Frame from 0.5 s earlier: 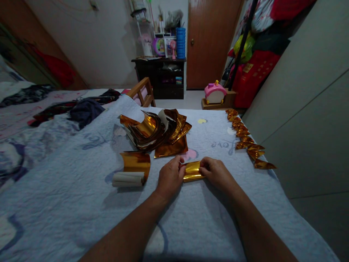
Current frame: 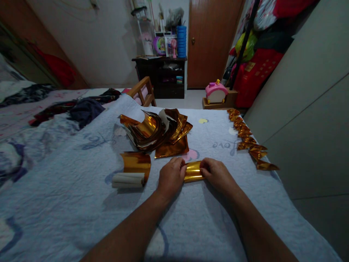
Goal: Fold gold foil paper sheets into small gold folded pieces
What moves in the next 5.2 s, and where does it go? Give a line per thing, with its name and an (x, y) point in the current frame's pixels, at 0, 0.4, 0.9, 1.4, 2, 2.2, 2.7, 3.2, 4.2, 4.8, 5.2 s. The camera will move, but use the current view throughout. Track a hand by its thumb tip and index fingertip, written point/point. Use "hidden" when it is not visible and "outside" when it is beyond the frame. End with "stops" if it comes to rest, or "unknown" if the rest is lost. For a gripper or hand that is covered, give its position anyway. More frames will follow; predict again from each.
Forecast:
right hand: (203, 169)/(200, 170) (203, 170)/(200, 169) (203, 169)/(200, 169) (202, 169)/(199, 169) (203, 168)/(198, 167) (203, 169)/(197, 164) (202, 169)/(196, 164) (202, 168)/(197, 164) (201, 167)/(197, 165) (201, 168)/(197, 170) (198, 171)/(197, 168)

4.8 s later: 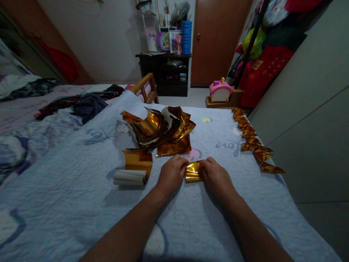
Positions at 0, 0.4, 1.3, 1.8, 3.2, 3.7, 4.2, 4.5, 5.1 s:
left hand: (185, 165)/(189, 168) (191, 171)/(190, 169) (190, 181)/(189, 168) (190, 182)/(190, 168) (192, 178)/(195, 178) (189, 178)/(190, 182) (189, 175)/(190, 178) (189, 177)/(190, 180) (188, 172)/(187, 176)
right hand: (203, 168)/(199, 169) (200, 171)/(199, 168) (198, 179)/(203, 165) (211, 178)/(210, 157) (193, 177)/(190, 178) (203, 174)/(204, 177) (200, 176)/(194, 172) (200, 174)/(197, 179) (204, 170)/(203, 173)

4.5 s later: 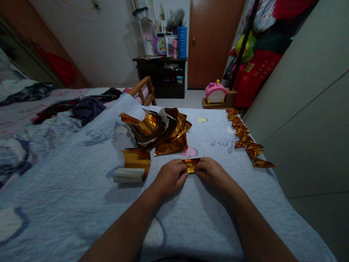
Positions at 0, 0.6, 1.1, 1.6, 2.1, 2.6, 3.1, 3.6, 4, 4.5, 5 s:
left hand: (186, 173)/(187, 176) (185, 169)/(184, 173) (184, 169)/(183, 173) (183, 168)/(181, 171) (183, 168)/(183, 169) (189, 175)/(192, 174) (189, 178)/(191, 178) (189, 179)/(193, 176) (179, 184)/(186, 177) (180, 184)/(185, 179) (181, 175)/(183, 177)
right hand: (197, 171)/(194, 175) (200, 167)/(199, 170) (199, 167)/(200, 169) (199, 166)/(200, 168) (199, 167)/(200, 167) (203, 165)/(201, 167) (202, 166)/(202, 168) (195, 167)/(193, 170) (188, 169)/(192, 168) (199, 168)/(199, 157) (207, 164)/(204, 156)

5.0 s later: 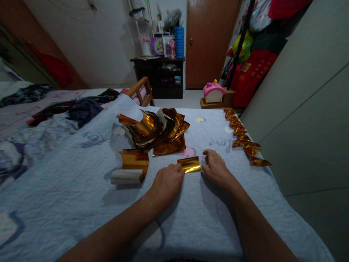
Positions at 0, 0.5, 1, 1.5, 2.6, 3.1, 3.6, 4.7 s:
gold foil paper sheet with white backing: (189, 164) (189, 164) (189, 165) (186, 156) (185, 168) (192, 160) (181, 155) (187, 168)
left hand: (179, 176)/(181, 178) (183, 170)/(182, 155) (185, 171)/(187, 156) (187, 164)/(178, 149) (184, 159)/(183, 158) (187, 168)/(186, 170) (190, 165)/(188, 161) (182, 161)/(180, 159)
right hand: (205, 164)/(201, 156) (196, 167)/(196, 161) (196, 166)/(194, 154) (195, 162)/(194, 157) (192, 164)/(190, 161) (197, 160)/(197, 160) (189, 172)/(186, 165) (196, 164)/(196, 163)

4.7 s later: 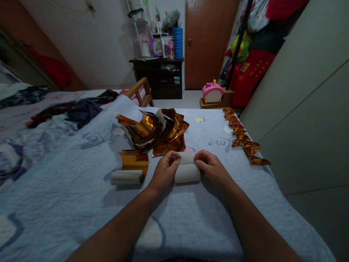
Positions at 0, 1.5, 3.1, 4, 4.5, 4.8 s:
gold foil paper sheet with white backing: (187, 167) (185, 170) (185, 166) (186, 164) (184, 158) (183, 157)
left hand: (182, 161)/(180, 158) (178, 168)/(181, 164) (181, 167)/(177, 168) (183, 169)/(184, 163) (183, 162)/(184, 155) (185, 162)/(184, 154)
right hand: (196, 164)/(195, 163) (191, 183)/(186, 177) (194, 167)/(194, 169) (195, 167)/(195, 165) (193, 160)/(190, 162) (192, 160)/(191, 161)

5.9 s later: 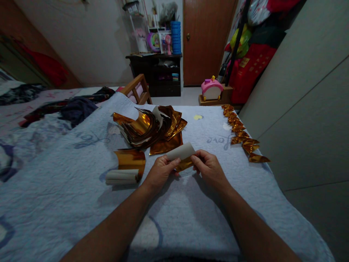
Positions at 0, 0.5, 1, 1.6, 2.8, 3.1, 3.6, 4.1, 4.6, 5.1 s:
left hand: (184, 160)/(185, 155) (183, 161)/(185, 156) (183, 161)/(186, 157) (183, 161)/(184, 154) (188, 166)/(186, 155) (186, 163)/(185, 153) (184, 161)/(184, 153) (183, 159)/(184, 154) (186, 163)/(184, 152) (184, 163)/(183, 154)

